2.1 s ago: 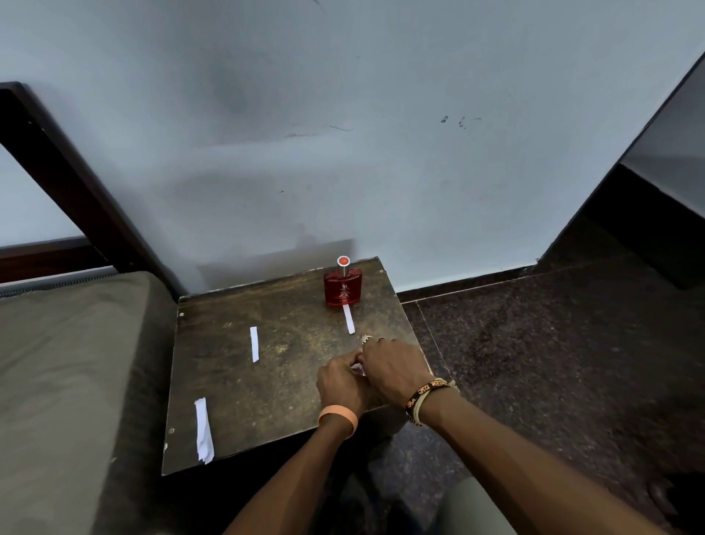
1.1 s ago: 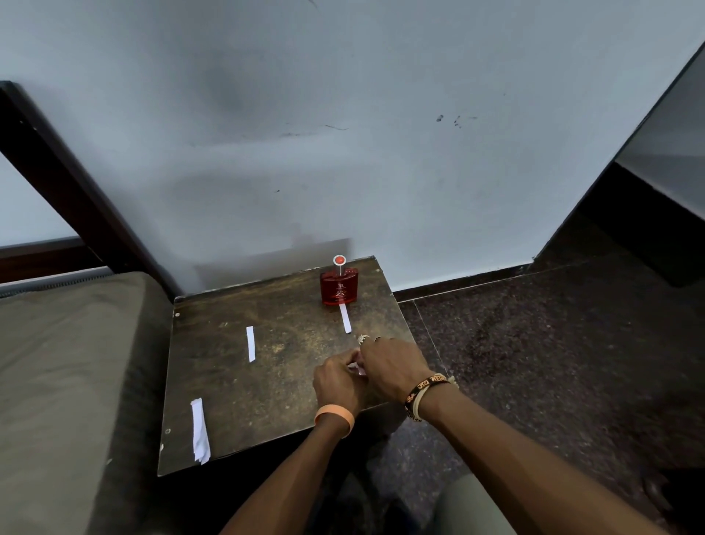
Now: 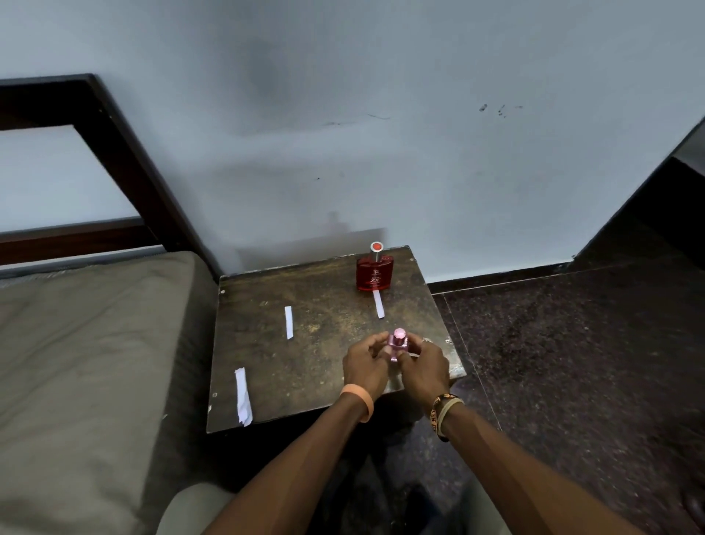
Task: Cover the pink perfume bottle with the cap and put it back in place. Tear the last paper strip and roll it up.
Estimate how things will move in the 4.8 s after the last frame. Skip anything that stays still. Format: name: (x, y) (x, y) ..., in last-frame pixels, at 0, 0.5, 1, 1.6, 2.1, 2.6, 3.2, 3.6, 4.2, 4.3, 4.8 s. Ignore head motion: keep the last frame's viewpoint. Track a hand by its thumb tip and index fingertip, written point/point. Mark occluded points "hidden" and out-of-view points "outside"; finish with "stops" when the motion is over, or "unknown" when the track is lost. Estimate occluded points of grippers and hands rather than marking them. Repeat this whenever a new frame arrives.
pink perfume bottle: (398, 345) (354, 336) (303, 326) (285, 291) stops
left hand: (390, 349)/(390, 333) (345, 341)/(344, 329) (293, 328)/(292, 318) (275, 293)/(274, 285) (275, 294)/(273, 287) (276, 295)/(275, 287) (276, 295)/(273, 287) (272, 299)/(261, 288) (237, 305)/(239, 295) (230, 315)/(232, 309) (228, 398)/(229, 395)
right hand: (397, 344)/(399, 331) (351, 340)/(357, 329) (298, 330)/(303, 319) (282, 303)/(285, 284) (288, 304)/(287, 286) (287, 305)/(289, 287) (289, 309)/(291, 287) (288, 309)/(298, 283) (288, 309)/(288, 285) (282, 321)/(278, 299) (266, 404)/(261, 382)

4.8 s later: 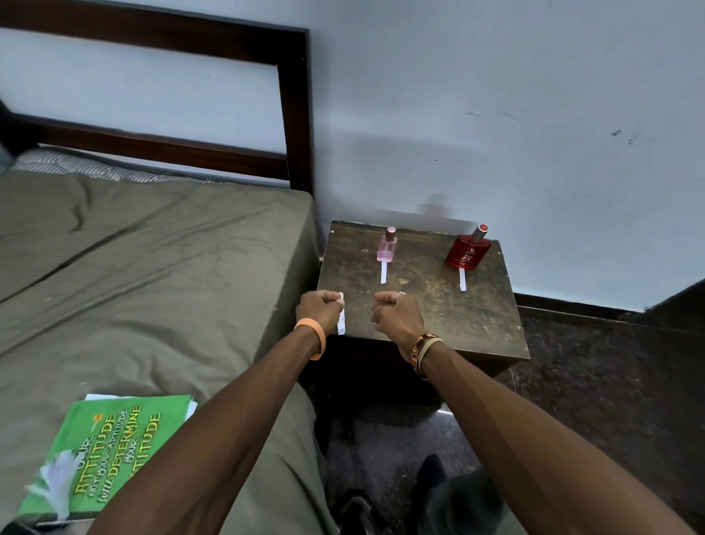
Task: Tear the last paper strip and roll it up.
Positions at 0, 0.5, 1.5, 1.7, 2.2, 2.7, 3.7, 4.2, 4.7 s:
stack of white paper strips: (342, 314) (342, 314) (342, 309) (350, 303) (393, 301) (454, 310) (521, 326) (514, 330) (506, 330)
left hand: (342, 304)/(344, 302) (329, 314)/(328, 307) (342, 310)/(338, 300) (349, 303)/(347, 291) (392, 297)/(396, 286) (454, 304)/(454, 295) (517, 330)/(521, 314) (507, 332)/(515, 321) (501, 327)/(503, 320)
right hand: (374, 316)/(372, 300) (350, 319)/(343, 311) (348, 309)/(348, 300) (352, 301)/(350, 296) (395, 299)/(396, 288) (457, 310)/(457, 301) (523, 330)/(525, 323) (520, 332)/(521, 319) (512, 329)/(512, 319)

